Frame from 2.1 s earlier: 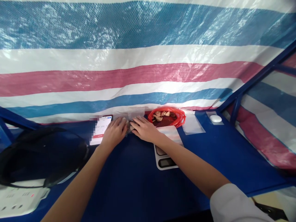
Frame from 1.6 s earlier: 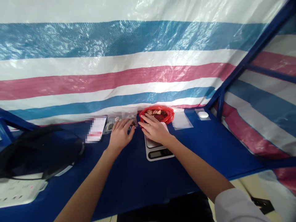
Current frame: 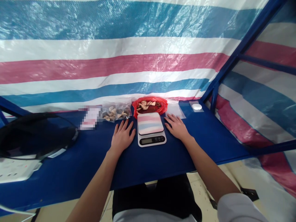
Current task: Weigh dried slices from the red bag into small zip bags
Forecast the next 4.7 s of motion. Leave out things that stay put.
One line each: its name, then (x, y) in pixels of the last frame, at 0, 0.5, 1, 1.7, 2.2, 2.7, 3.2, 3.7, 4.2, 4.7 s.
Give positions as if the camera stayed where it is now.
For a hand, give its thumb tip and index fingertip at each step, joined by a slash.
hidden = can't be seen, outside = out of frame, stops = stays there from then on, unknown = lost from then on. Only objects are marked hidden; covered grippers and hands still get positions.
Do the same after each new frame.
small clear zip bag: (175, 109) (175, 109) (173, 109) (173, 110) (165, 112) (153, 113) (146, 116) (145, 110) (143, 115) (147, 113)
left hand: (134, 130)/(133, 122) (134, 129)/(134, 122) (135, 129)/(135, 121) (134, 128)/(134, 123) (152, 112)/(152, 110) (148, 111)/(147, 110) (141, 107)/(141, 104) (138, 102)/(139, 101) (143, 107)/(143, 106) (143, 101)/(143, 101)
right hand: (166, 124)/(164, 118) (169, 118)/(167, 113) (169, 117)/(167, 115) (176, 110)/(175, 110) (167, 105)/(165, 105) (163, 105)/(161, 107) (148, 108)/(147, 106) (148, 105)/(147, 105) (147, 104)/(145, 105) (151, 102)/(150, 104)

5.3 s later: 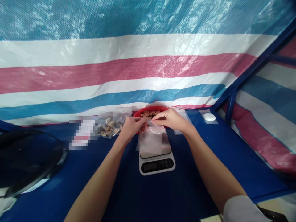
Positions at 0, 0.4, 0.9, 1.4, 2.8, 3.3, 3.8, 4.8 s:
small clear zip bag: (150, 136) (152, 135) (151, 134) (156, 130) stops
left hand: (150, 117)/(148, 126) (153, 119)/(151, 127) (149, 121)/(146, 129) (159, 122)/(154, 112) (161, 130)/(155, 111) (155, 120)/(154, 122) (163, 130)/(154, 111) (165, 131)/(155, 113)
right hand: (153, 123)/(150, 123) (154, 119)/(153, 123) (159, 121)/(159, 124) (161, 120)/(160, 121) (157, 121)/(161, 125) (160, 120)/(159, 118) (157, 119)/(156, 120) (152, 123)/(149, 122)

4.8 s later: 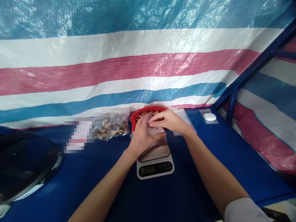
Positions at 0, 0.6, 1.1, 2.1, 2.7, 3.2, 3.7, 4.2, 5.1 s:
small clear zip bag: (154, 132) (150, 132) (148, 133) (128, 131) (131, 132) (131, 132) (134, 132) (137, 131) (139, 137)
pale dried slice: hidden hidden hidden hidden hidden hidden (158, 116) (152, 113) (142, 122)
left hand: (163, 133)/(152, 114) (160, 129)/(153, 115) (156, 128)/(152, 116) (139, 120)/(135, 111) (141, 121)/(140, 114) (142, 121)/(141, 115) (144, 122)/(142, 113) (148, 124)/(146, 116) (153, 128)/(151, 115)
right hand: (150, 125)/(147, 124) (155, 120)/(155, 122) (155, 122)/(154, 123) (156, 117)/(151, 115) (156, 117)/(153, 117) (157, 119)/(154, 119) (159, 116)/(157, 118) (154, 114)/(151, 115) (145, 122)/(142, 125)

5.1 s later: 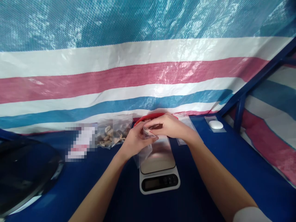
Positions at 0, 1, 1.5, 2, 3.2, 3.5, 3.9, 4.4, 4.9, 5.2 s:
small clear zip bag: (144, 147) (138, 139) (139, 141) (139, 140) (144, 147) (142, 142) stops
pale dried slice: hidden (157, 125) (156, 126) hidden (145, 130) hidden hidden hidden hidden hidden
left hand: (158, 137)/(156, 123) (148, 131)/(145, 119) (149, 132)/(147, 122) (149, 131)/(147, 122) (155, 137)/(154, 123) (152, 134)/(152, 125) (151, 133)/(151, 126) stops
right hand: (150, 131)/(147, 133) (161, 123)/(157, 125) (158, 128)/(155, 127) unknown

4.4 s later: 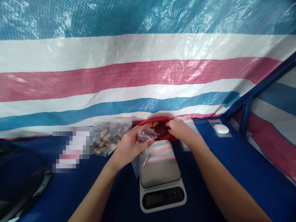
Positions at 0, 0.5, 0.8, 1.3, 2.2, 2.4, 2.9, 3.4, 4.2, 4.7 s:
small clear zip bag: (142, 150) (141, 150) (141, 150) (140, 151) (143, 156) (143, 156) (137, 149) (132, 150) (130, 156) (127, 152)
small dried slice: hidden (164, 128) (165, 127) (164, 130) (148, 136) (146, 137) hidden hidden hidden hidden
left hand: (153, 140)/(154, 133) (152, 139)/(153, 132) (152, 139)/(152, 132) (151, 139)/(152, 132) (158, 145)/(158, 132) (157, 145)/(157, 132) (150, 139)/(150, 129) (141, 139)/(139, 129) (139, 144)/(136, 131) (138, 139)/(134, 129)
right hand: (170, 127)/(167, 129) (165, 126)/(160, 128) (165, 126)/(162, 129) (164, 130)/(163, 134) (151, 137)/(148, 140) (149, 139)/(145, 143) (162, 128)/(157, 125) (152, 137)/(146, 138) (151, 134)/(146, 135) (142, 140)/(141, 140)

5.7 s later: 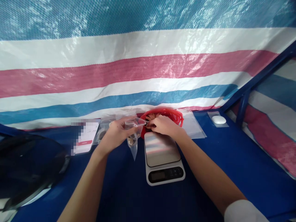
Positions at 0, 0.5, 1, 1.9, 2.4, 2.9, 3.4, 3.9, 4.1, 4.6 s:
small clear zip bag: (134, 137) (136, 137) (144, 139) (139, 137) (135, 136) (136, 136) (138, 137) (145, 139) stops
left hand: (143, 127)/(140, 120) (145, 127)/(143, 119) (154, 133)/(154, 122) (148, 130)/(147, 120) (144, 128)/(142, 118) (146, 129)/(144, 119) (147, 129)/(146, 120) (153, 131)/(154, 121) (154, 131)/(154, 121) (154, 131)/(153, 117)
right hand: (150, 128)/(147, 129) (153, 124)/(153, 127) (154, 126)/(149, 126) (161, 118)/(156, 118) (148, 126)/(146, 126) (148, 126)/(146, 124) (151, 125)/(149, 126) (155, 121)/(153, 126) (152, 126)/(151, 131) (150, 127)/(143, 126)

